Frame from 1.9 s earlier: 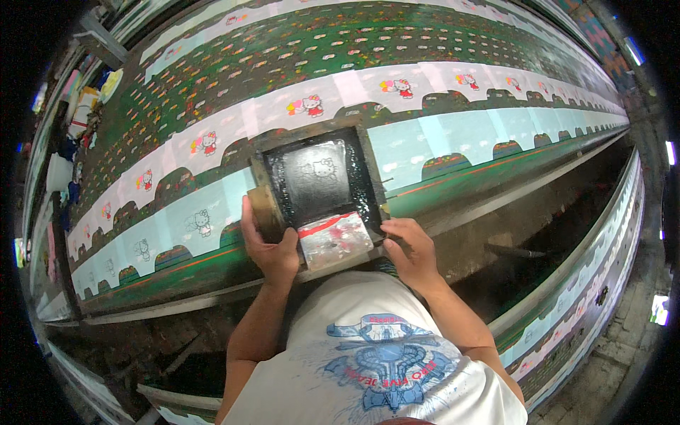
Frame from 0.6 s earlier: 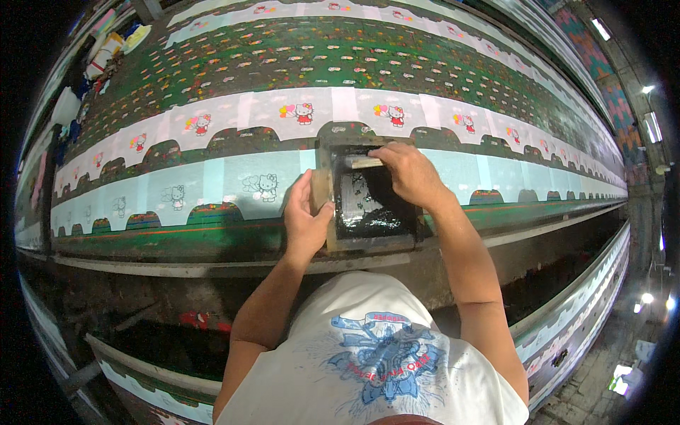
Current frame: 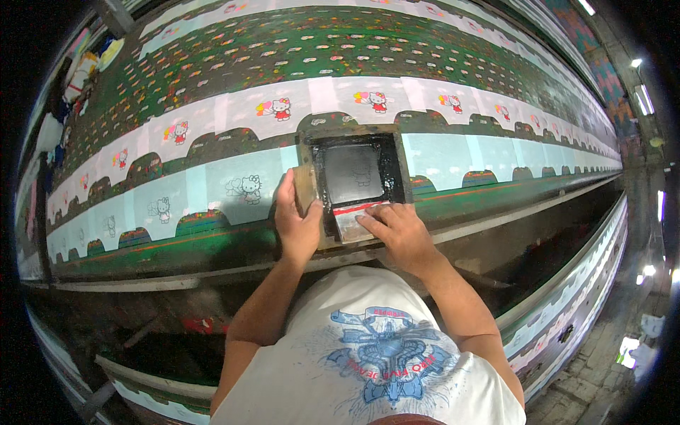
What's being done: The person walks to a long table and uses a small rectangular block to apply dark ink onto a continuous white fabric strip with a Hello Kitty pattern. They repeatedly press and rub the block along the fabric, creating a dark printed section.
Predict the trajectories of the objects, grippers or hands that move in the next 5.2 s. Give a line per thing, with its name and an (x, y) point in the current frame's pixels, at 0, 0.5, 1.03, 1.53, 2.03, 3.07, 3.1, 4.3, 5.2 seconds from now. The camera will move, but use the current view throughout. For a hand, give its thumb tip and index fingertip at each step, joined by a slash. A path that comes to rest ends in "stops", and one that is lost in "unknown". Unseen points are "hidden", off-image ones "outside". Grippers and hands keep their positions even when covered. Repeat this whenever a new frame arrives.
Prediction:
wooden screen printing frame: (355, 184) (383, 182) (448, 176) (439, 175) (441, 177) (491, 174) (493, 175) (497, 172) (508, 169)
metal squeegee with red blade: (361, 221) (393, 220) (455, 210) (453, 188) (444, 165) (495, 205) (497, 205) (499, 152) (511, 199)
left hand: (319, 201)/(289, 170) (344, 203)/(310, 163) (414, 193)/(387, 156) (410, 185)/(382, 156) (409, 188)/(389, 159) (468, 190)/(448, 156) (473, 189)/(454, 156) (479, 178)/(460, 151) (490, 183)/(475, 151)
right hand: (384, 236)/(364, 218) (428, 235)/(431, 219) (473, 230)/(474, 216) (472, 188)/(460, 179) (464, 175)/(448, 160) (508, 219)/(513, 204) (511, 219)/(517, 204) (510, 159)/(502, 151) (527, 204)/(528, 196)

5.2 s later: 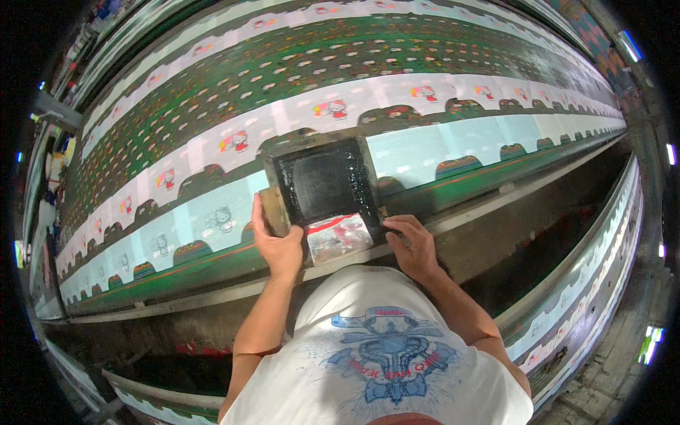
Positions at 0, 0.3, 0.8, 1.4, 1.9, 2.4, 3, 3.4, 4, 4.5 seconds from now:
wooden screen printing frame: (327, 197) (384, 179) (410, 173) (414, 171) (413, 173) (419, 173) (478, 155) stops
metal squeegee with red blade: (339, 238) (396, 217) (427, 208) (410, 151) (419, 189) (429, 208) (487, 187) (499, 183) (480, 126) (494, 179)
left hand: (295, 225)/(257, 193) (354, 203)/(317, 171) (380, 196)/(345, 167) (376, 184)/(349, 160) (379, 189)/(353, 164) (387, 196)/(352, 163) (456, 173)/(429, 144) (461, 172)/(436, 143) (457, 162)/(437, 140) (458, 167)/(438, 145)
right hand: (387, 236)/(387, 224) (436, 224)/(436, 211) (446, 229)/(440, 212) (428, 150)/(415, 145) (437, 195)/(421, 186) (457, 211)/(458, 196) (512, 195)/(511, 183) (508, 195)/(503, 181) (494, 131)/(482, 124) (506, 188)/(494, 175)

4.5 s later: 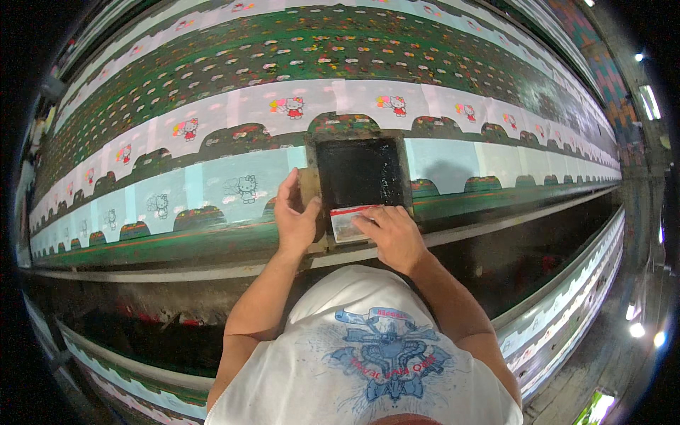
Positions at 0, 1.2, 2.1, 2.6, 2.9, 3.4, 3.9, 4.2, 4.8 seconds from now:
wooden screen printing frame: (360, 188) (451, 182) (445, 178) (445, 183) (453, 181) (491, 176) (508, 178) (495, 176) (500, 177)
metal squeegee with red blade: (358, 223) (448, 214) (446, 151) (453, 213) (454, 215) (492, 207) (506, 204) (508, 204) (502, 154)
left hand: (316, 199)/(296, 170) (416, 194)/(392, 159) (414, 186)/(394, 158) (415, 188)/(396, 161) (419, 194)/(396, 158) (468, 188)/(454, 156) (482, 185)/(465, 156) (480, 184)/(464, 154) (482, 179)/(468, 156)
right hand: (378, 237)/(355, 220) (474, 234)/(476, 221) (463, 159)/(448, 147) (464, 224)/(454, 210) (475, 224)/(476, 211) (510, 218)/(512, 208) (525, 217)/(528, 209) (512, 211)/(510, 200) (513, 160)/(504, 151)

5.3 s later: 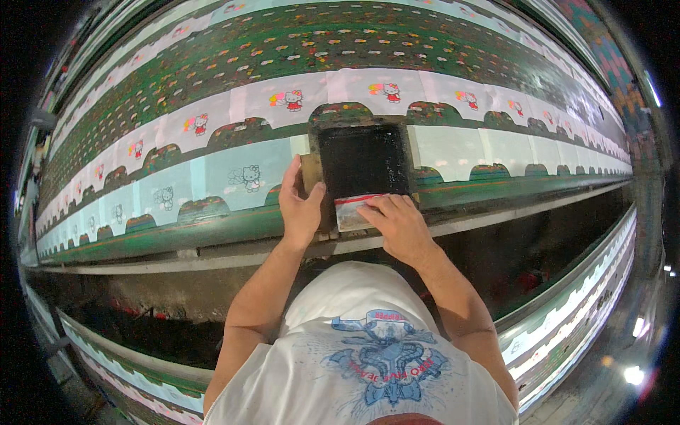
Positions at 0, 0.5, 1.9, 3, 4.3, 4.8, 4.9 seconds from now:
wooden screen printing frame: (362, 176) (363, 175) (453, 168) (455, 168) (506, 164) stops
metal squeegee with red blade: (361, 211) (366, 218) (457, 171) (463, 204) (516, 192) (510, 137) (510, 142)
left hand: (321, 184)/(298, 156) (326, 194)/(295, 156) (422, 173)/(399, 147) (419, 182)/(396, 149) (489, 174)/(473, 147) stops
right hand: (379, 225)/(362, 208) (413, 225)/(414, 210) (474, 174)/(463, 165) (477, 215)/(478, 199) (523, 198)/(519, 190) (521, 142)/(512, 133) (521, 147)/(511, 138)

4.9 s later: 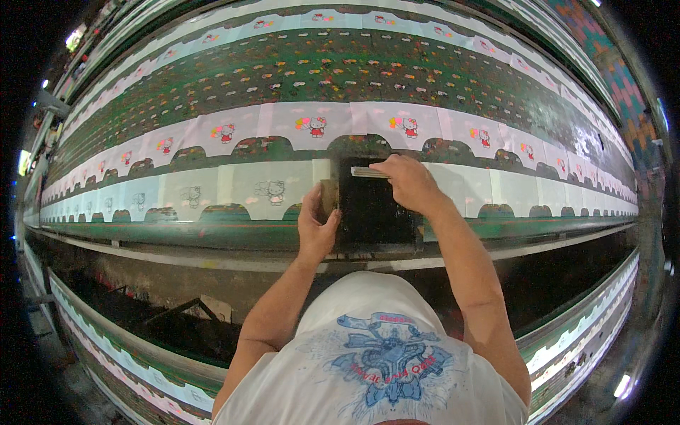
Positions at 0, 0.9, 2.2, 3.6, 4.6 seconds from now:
wooden screen printing frame: (375, 203) (374, 203) (462, 204) (467, 205) (512, 208)
metal squeegee with red blade: (373, 172) (374, 241) (467, 233) (466, 238) (520, 236)
left hand: (337, 212)/(320, 184) (336, 220)/(314, 184) (435, 217)/(417, 184) (435, 217)/(417, 182) (494, 217)/(483, 188)
right hand: (394, 179)/(375, 167) (392, 260)/(392, 240) (476, 244)/(468, 234) (485, 247)/(488, 232) (522, 247)/(522, 235)

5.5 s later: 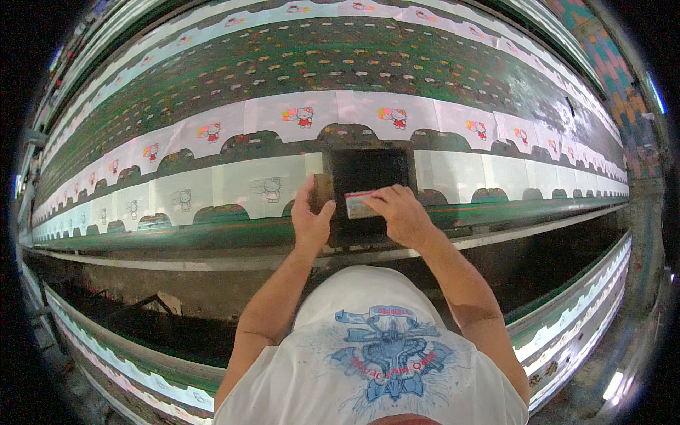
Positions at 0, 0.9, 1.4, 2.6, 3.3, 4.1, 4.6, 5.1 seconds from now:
wooden screen printing frame: (369, 195) (405, 191) (451, 190) (459, 188) (464, 190) (509, 190) stops
metal squeegee with red blade: (369, 203) (407, 231) (460, 224) (461, 196) (465, 224) (515, 217) (515, 176) (513, 191)
left hand: (330, 203)/(311, 175) (368, 209)/(346, 171) (422, 204)/(404, 170) (428, 198)/(411, 171) (433, 204)/(416, 170) (490, 201)/(479, 172) (487, 194)/(474, 171) (491, 194)/(479, 172)
right hand: (388, 213)/(368, 200) (437, 243)/(440, 226) (475, 243)/(476, 228) (475, 204)/(462, 191) (490, 228)/(493, 214) (517, 231)/(517, 218) (525, 178)/(517, 172) (524, 196)/(513, 187)

